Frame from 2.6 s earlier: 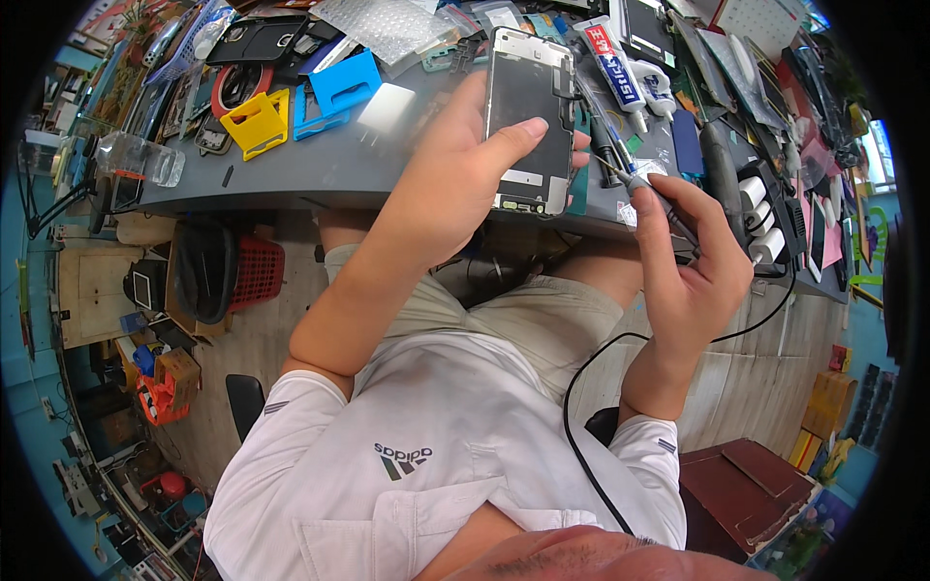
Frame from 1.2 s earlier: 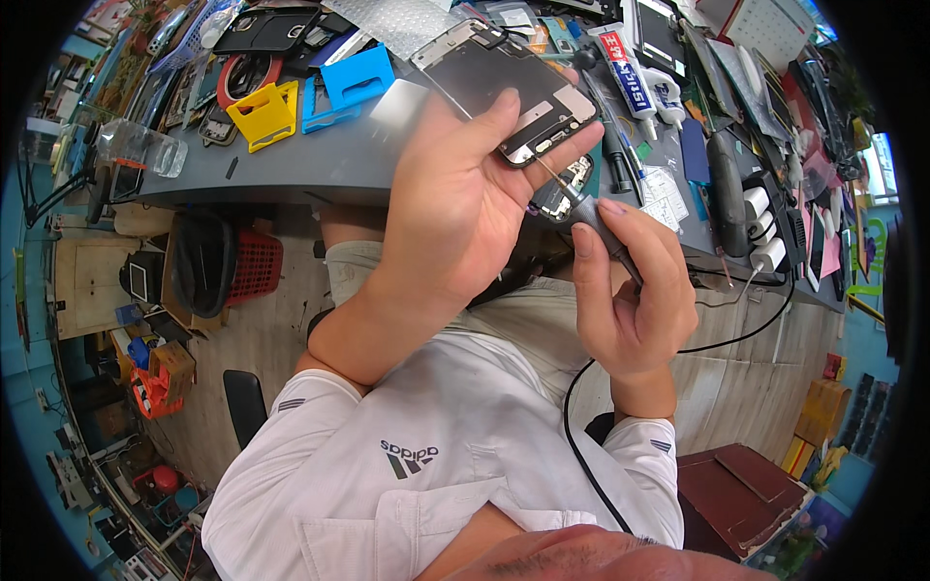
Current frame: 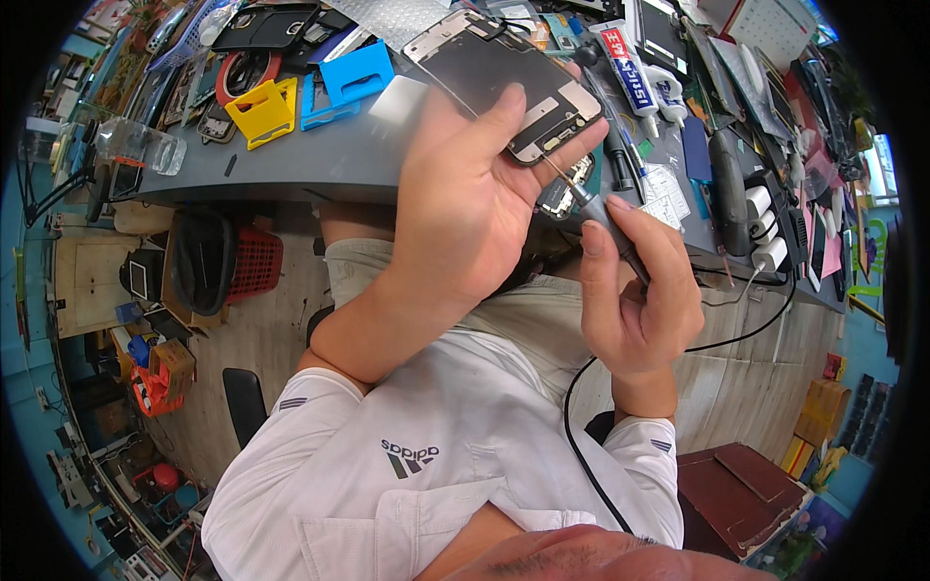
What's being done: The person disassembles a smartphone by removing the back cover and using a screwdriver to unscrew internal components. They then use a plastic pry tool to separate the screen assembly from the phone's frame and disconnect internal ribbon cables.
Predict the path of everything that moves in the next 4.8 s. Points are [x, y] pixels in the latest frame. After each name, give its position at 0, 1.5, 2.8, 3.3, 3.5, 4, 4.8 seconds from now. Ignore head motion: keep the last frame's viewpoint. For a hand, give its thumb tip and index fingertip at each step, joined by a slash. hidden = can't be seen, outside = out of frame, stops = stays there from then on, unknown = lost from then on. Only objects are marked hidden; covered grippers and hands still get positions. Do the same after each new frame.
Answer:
black phone screen assembly: [503, 84] [489, 79] [488, 72] [461, 71] [509, 99] [556, 136] [547, 129]
gray precision screwdriver: [604, 222] [614, 215] [616, 202] [641, 201] [642, 199] [637, 204] [661, 212]
left hand: [511, 82]/[515, 46] [515, 86]/[502, 37] [521, 80]/[500, 40] [466, 67]/[471, 31] [509, 93]/[524, 59] [562, 139]/[570, 99] [554, 128]/[564, 97]
right hand: [577, 228]/[618, 200] [584, 223]/[628, 177] [588, 205]/[627, 168] [628, 206]/[646, 185] [630, 201]/[647, 183] [625, 203]/[644, 186] [649, 209]/[667, 197]

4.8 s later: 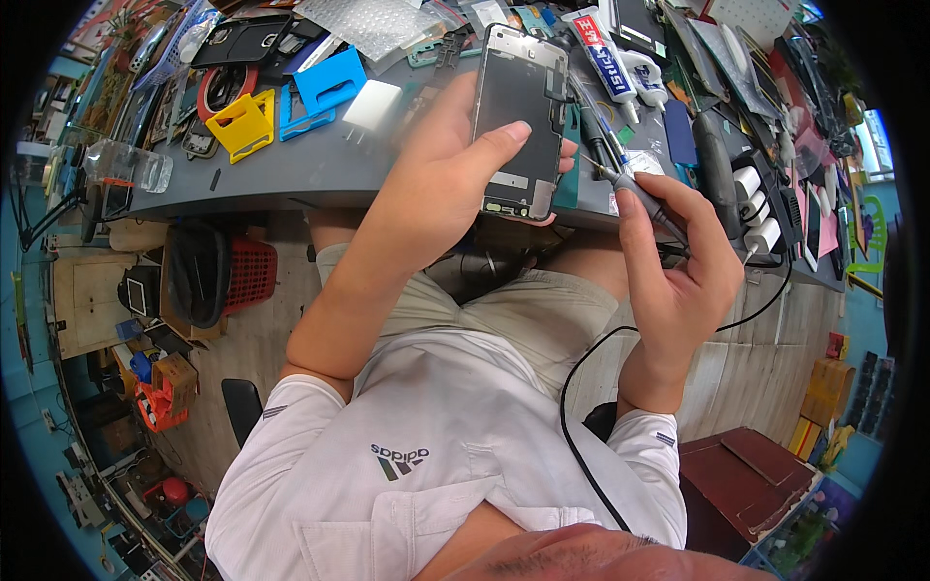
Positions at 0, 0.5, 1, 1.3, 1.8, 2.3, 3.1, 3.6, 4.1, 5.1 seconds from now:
black phone screen assembly: [519, 122] [532, 132] [549, 202] [540, 232] [469, 168] [505, 258] [509, 268] [507, 270] [476, 255] [440, 223]
gray precision screwdriver: [642, 199] [689, 195] [670, 157] [658, 135] [608, 164] [663, 148] [617, 144] [601, 177] [583, 178] [548, 181]
left hand: [525, 120]/[536, 88] [530, 131]/[551, 93] [507, 163]/[567, 173] [442, 112]/[553, 181] [280, 156]/[455, 31] [427, 157]/[575, 202] [492, 209]/[569, 223] [493, 206]/[565, 223] [385, 133]/[534, 160] [326, 131]/[508, 122]
right hand: [629, 196]/[647, 182] [676, 196]/[689, 166] [660, 187]/[685, 155] [637, 207]/[641, 202] [577, 226]/[586, 235] [576, 234]/[586, 209] [525, 270]/[567, 234] [524, 269]/[570, 241] [518, 242]/[555, 195] [495, 265]/[522, 251]

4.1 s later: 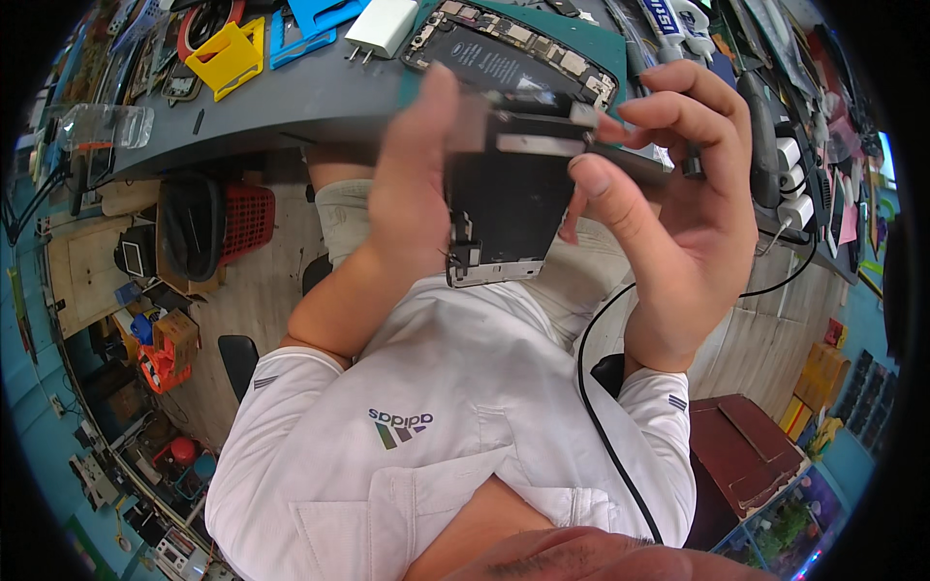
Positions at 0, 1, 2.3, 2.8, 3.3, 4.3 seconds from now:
black phone screen assembly: [511, 192] [471, 151] [532, 221] [529, 244] [518, 217] [510, 101]
gray precision screwdriver: [643, 116] [602, 114] [665, 77] [635, 89] [737, 137] [688, 126]
left hand: [405, 40]/[580, 89] [326, 43]/[559, 40] [524, 106]/[605, 148] [553, 146]/[605, 151] [485, 24]/[559, 42] outside
right hand: [569, 180]/[619, 129] [533, 205]/[565, 191] [557, 208]/[608, 157] [569, 211]/[610, 175] [706, 162]/[735, 134] [685, 151]/[742, 127]

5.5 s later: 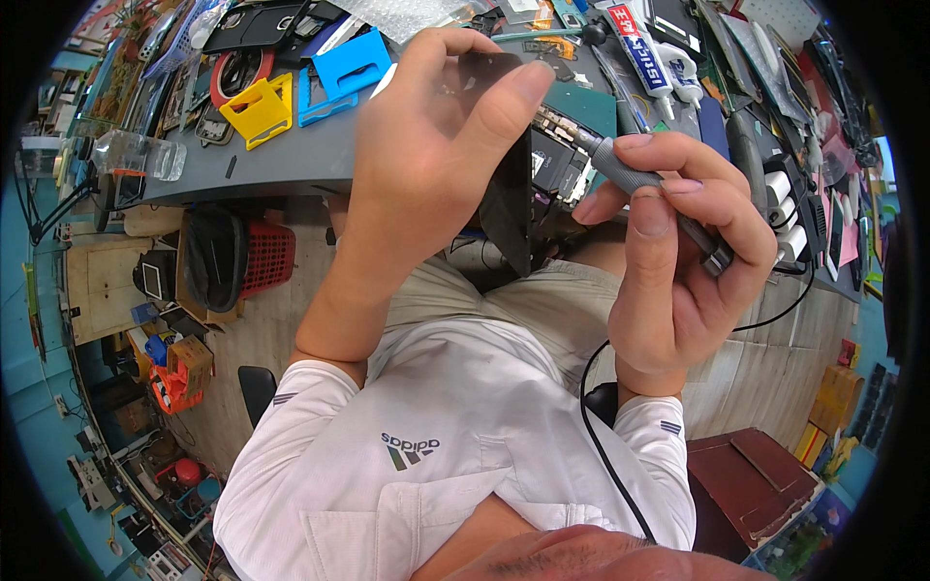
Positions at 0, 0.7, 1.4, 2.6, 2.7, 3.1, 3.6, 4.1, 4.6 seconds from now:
black phone screen assembly: [506, 174] [528, 185] [529, 178] [520, 172] [520, 172] [520, 173] [521, 174] [523, 174] [514, 164]
gray precision screwdriver: [642, 186] [669, 166] [677, 158] [672, 153] [671, 153] [668, 152] [672, 159] [666, 153] [675, 163]
left hand: [544, 85]/[502, 61] [586, 98]/[528, 69] [600, 93]/[529, 73] [581, 72]/[525, 71] [581, 72]/[525, 70] [581, 75]/[526, 72] [584, 77]/[526, 72] [590, 82]/[521, 71] [560, 58]/[527, 65]
right hand: [639, 204]/[679, 177] [667, 161]/[686, 137] [648, 161]/[680, 117] [645, 158]/[684, 117] [644, 157]/[682, 116] [641, 156]/[680, 115] [640, 150]/[674, 120] [642, 158]/[678, 129] [656, 160]/[680, 140]

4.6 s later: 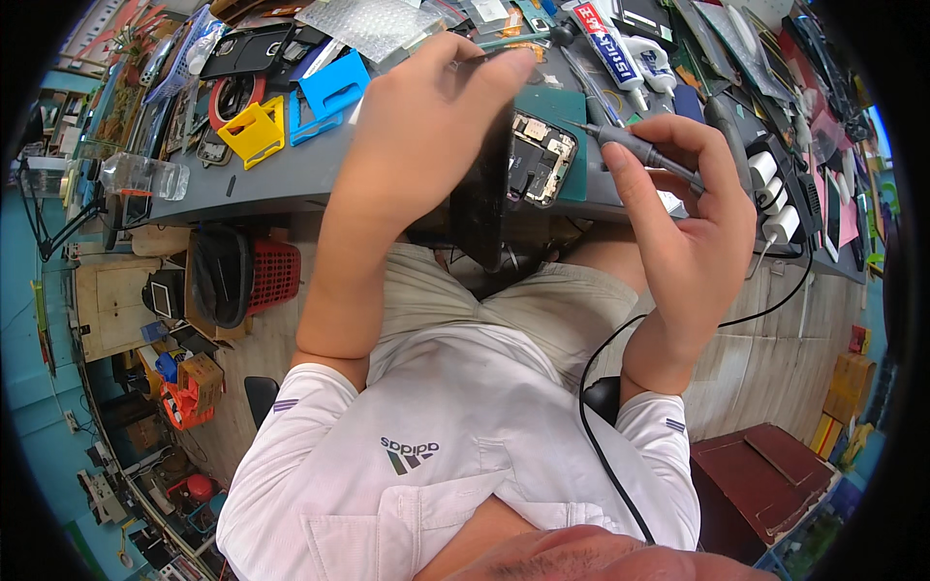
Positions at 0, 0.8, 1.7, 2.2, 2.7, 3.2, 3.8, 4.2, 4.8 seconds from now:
black phone screen assembly: [484, 167] [456, 164] [496, 259] [395, 187] [336, 192] [337, 216] [358, 236] [358, 247] [349, 259]
gray precision screwdriver: [639, 150] [635, 165] [611, 149] [591, 137] [561, 157] [569, 155] [559, 151] [556, 155] [577, 156]
left hand: [514, 61]/[491, 73] [420, 32]/[529, 72] [488, 132]/[580, 165] [277, 112]/[391, 27] [198, 257]/[222, 83] [222, 352]/[152, 136] [263, 399]/[162, 196] [268, 395]/[155, 214] [267, 405]/[142, 254]
right hand: [619, 149]/[643, 126] [621, 163]/[641, 143] [543, 212]/[571, 179] [511, 254]/[514, 224] [475, 279]/[471, 245] [481, 277]/[477, 250] [477, 285]/[489, 252] stops

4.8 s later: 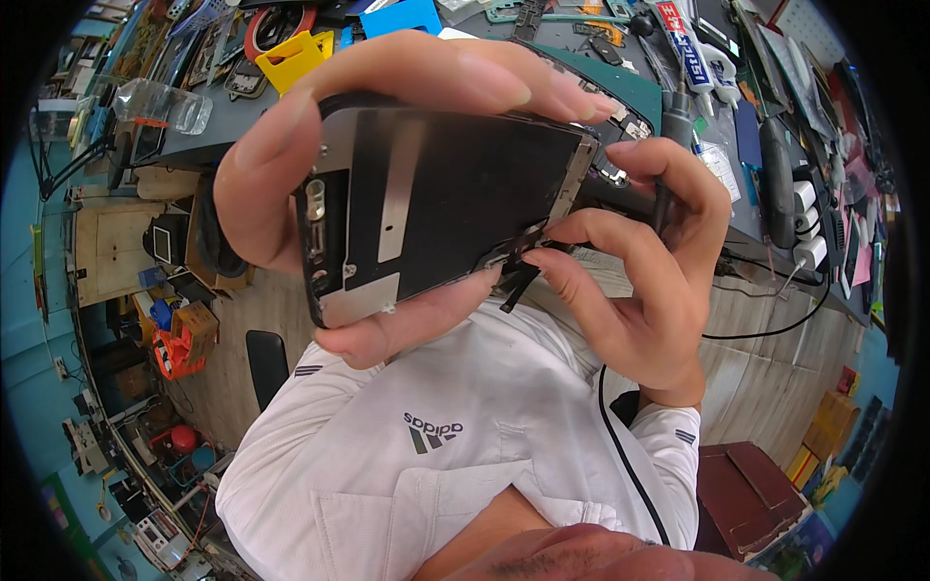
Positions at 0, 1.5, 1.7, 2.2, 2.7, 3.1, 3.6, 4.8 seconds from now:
black phone screen assembly: [443, 200] [491, 195] [488, 195] [481, 192] [402, 187] [383, 209] [382, 234] [428, 160]
gray precision screwdriver: [673, 145] [643, 138] [640, 135] [642, 133] [663, 151] [670, 180] [669, 186] [618, 123]
left hand: [318, 376]/[172, 140] [398, 343]/[320, 87] [388, 354]/[284, 93] [359, 363]/[252, 93] [263, 352]/[172, 142] [266, 373]/[155, 166] [318, 428]/[158, 212] [251, 258]/[279, 42]
right hand: [541, 260]/[571, 230] [575, 272]/[556, 238] [577, 265]/[559, 235] [568, 263]/[560, 231] [545, 260]/[563, 221] [550, 248]/[549, 224] [547, 248]/[539, 223] [537, 248]/[557, 219]

